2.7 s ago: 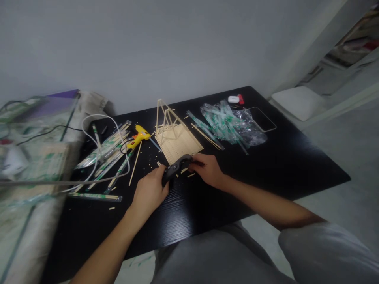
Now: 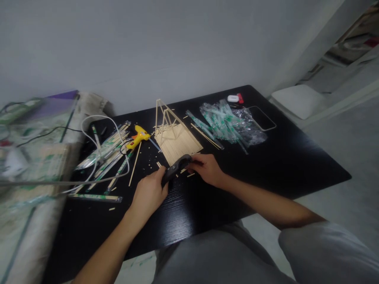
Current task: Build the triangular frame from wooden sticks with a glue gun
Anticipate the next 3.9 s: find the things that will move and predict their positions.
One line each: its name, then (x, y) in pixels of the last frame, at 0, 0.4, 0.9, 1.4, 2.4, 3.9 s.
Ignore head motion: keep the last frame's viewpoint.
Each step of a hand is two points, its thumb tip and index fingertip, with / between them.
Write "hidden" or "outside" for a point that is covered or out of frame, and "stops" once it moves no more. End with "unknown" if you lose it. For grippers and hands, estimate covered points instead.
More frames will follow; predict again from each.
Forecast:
black cutting shears: (176, 166) (176, 166) (161, 159) (163, 159) (141, 156) (148, 158)
short wooden stick: hidden hidden (187, 156) (184, 163) (181, 161) (169, 169)
left hand: (164, 179)/(166, 174) (165, 178)/(166, 174) (164, 167)/(163, 171) (162, 167)/(161, 169) (138, 163)/(131, 164) (158, 164)/(156, 168)
right hand: (185, 164)/(187, 169) (186, 164)/(187, 168) (185, 160)/(182, 156) (183, 170)/(182, 169) (191, 157)/(188, 157) (180, 178)/(174, 173)

